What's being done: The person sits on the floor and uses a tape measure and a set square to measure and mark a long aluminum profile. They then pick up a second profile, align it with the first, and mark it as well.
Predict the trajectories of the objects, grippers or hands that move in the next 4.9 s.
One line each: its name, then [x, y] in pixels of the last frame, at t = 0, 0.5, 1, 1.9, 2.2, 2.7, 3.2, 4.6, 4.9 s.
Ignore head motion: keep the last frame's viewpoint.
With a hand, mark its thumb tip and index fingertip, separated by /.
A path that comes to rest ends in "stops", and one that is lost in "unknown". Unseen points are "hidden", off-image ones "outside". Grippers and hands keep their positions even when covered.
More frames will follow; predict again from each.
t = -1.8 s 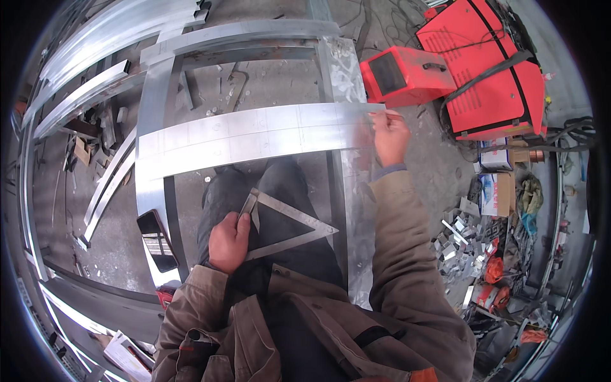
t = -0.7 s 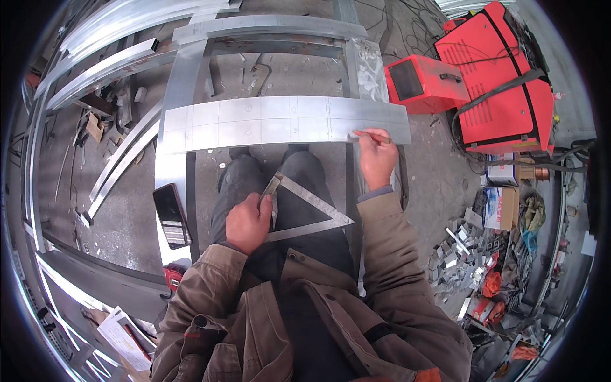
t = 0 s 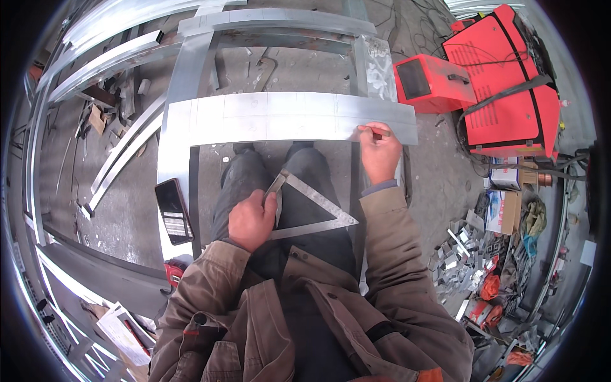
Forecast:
metal triangular set square: [304, 209] [303, 210] [303, 209] [299, 210] [299, 213] [306, 210] [326, 197] hidden [352, 185]
red pencil: [375, 130] [371, 123] [374, 121] [381, 133] [351, 177] [353, 192] [381, 187] [247, 168] [253, 177]
left hand: [273, 195]/[262, 205] [273, 194]/[263, 206] [274, 195]/[263, 207] [275, 195]/[265, 206] [277, 196]/[269, 204] [286, 196]/[281, 206] [276, 208]/[268, 201] [257, 179]/[264, 185] [265, 176]/[267, 191]
right hand: [365, 129]/[365, 127] [362, 124]/[363, 125] [365, 119]/[366, 122] [373, 132]/[370, 130] [345, 176]/[343, 167] [340, 191]/[342, 191] [370, 180]/[372, 180] [291, 149]/[287, 102] [287, 120]/[303, 87]

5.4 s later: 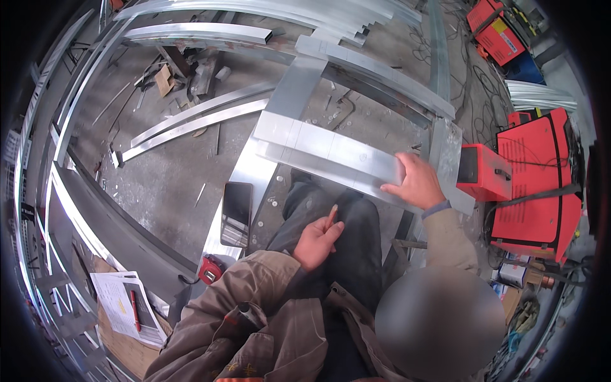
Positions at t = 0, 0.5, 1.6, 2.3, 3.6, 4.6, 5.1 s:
red pencil: [331, 218] [334, 221] [341, 236] [346, 248] [346, 248] [352, 213] [304, 232]
short marked aluminum profile: [367, 158] [366, 178] [382, 130] [368, 58] [377, 55] [390, 62] [390, 62]
short marked aluminum profile: [359, 179] [361, 188] [379, 143] [365, 70] [374, 66] [384, 74] [384, 74]
left hand: [341, 223]/[335, 235] [343, 226]/[337, 236] [344, 235]/[327, 235] [349, 237]/[331, 236] [351, 238]/[333, 235] [342, 223]/[339, 224] [286, 260]/[281, 256]
right hand: [384, 189]/[397, 158] [378, 206]/[386, 171] [403, 146]/[408, 133] [400, 87]/[401, 65] [388, 79]/[387, 54] [362, 202]/[355, 202] [316, 222]/[310, 215]

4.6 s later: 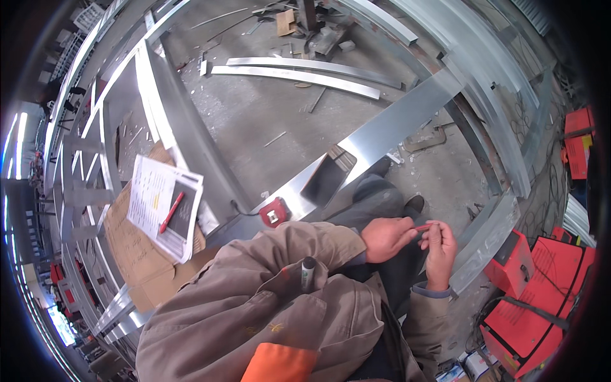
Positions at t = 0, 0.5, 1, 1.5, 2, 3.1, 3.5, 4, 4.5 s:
red pencil: [420, 228] [387, 223] [166, 196] [162, 206] stops
long aluminum profile with handwriting: [317, 65] [317, 65] [317, 65] [317, 65] [317, 65] [317, 65] [317, 65] [317, 65] [368, 76]
left hand: [412, 232]/[406, 232] [363, 238]/[357, 233] [156, 211]/[154, 207] [343, 242]/[337, 222] [408, 212]/[399, 200] [418, 144]/[406, 132] [395, 125]/[384, 129] [398, 124]/[384, 123] [398, 119]/[389, 127]
right hand: [435, 225]/[427, 221] [406, 220]/[400, 212] [355, 219]/[352, 213] [384, 219]/[382, 214] [455, 185]/[459, 185] [390, 96]/[402, 100] [391, 105]/[402, 106] [367, 97]/[368, 86] [379, 84]/[382, 70]

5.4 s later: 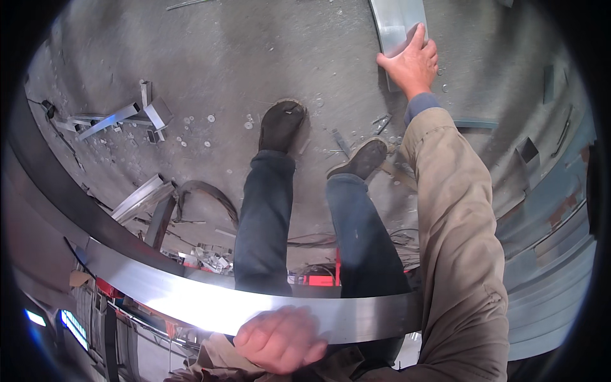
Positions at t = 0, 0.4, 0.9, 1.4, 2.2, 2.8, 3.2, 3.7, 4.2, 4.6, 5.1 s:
long aluminum profile with handwriting: [390, 21] outside hidden outside [310, 348] [305, 300] [303, 295] [309, 297] [306, 296] [301, 297] [298, 296]
long aluminum profile with handwriting: [412, 17] outside outside outside [344, 355] [335, 303] [340, 329] [344, 301] [360, 329] [349, 326] [346, 319]
left hand: [322, 334]/[305, 321] [319, 318]/[308, 305] [445, 243]/[442, 204] [397, 288]/[399, 257] [312, 336]/[317, 323] [309, 313]/[299, 293] [295, 306]/[287, 287] [312, 301]/[308, 281] [304, 302]/[299, 284] stops
right hand: [379, 54]/[424, 25] [366, 99]/[428, 45] [351, 374]/[421, 339] outside/[391, 371] [293, 350]/[319, 348] [296, 317]/[319, 315] [313, 321]/[332, 319] [334, 305]/[335, 294] [335, 313]/[348, 313] [327, 313]/[348, 315] [322, 308]/[346, 312]

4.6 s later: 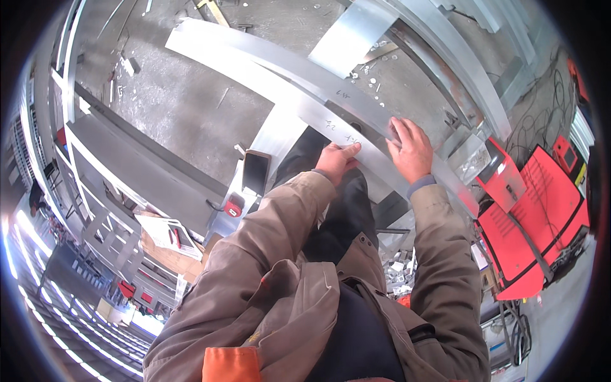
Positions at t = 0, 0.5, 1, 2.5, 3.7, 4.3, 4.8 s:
long aluminum profile with handwriting: [344, 95] [344, 97] [342, 100] [358, 104] [352, 99] [359, 81] [348, 95]
left hand: [359, 143]/[357, 142] [358, 143]/[357, 142] [355, 144]/[353, 143] [338, 165]/[329, 161] [337, 170]/[328, 164] [339, 170]/[331, 166] [343, 145]/[337, 152]
right hand: [394, 140]/[394, 118] [391, 143]/[393, 119] [389, 145]/[401, 121] [388, 140]/[403, 123] [391, 137]/[404, 120] [400, 124]/[414, 126] [388, 135]/[409, 144]

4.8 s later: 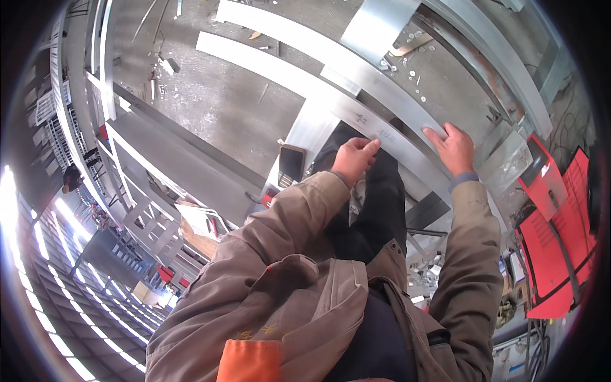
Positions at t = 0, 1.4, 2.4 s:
long aluminum profile with handwriting: [355, 115] [340, 113] [340, 96]
long aluminum profile with handwriting: [382, 89] [361, 78] [357, 75]
left hand: [379, 141]/[373, 147] [380, 121]/[382, 129] [380, 119]/[390, 129]

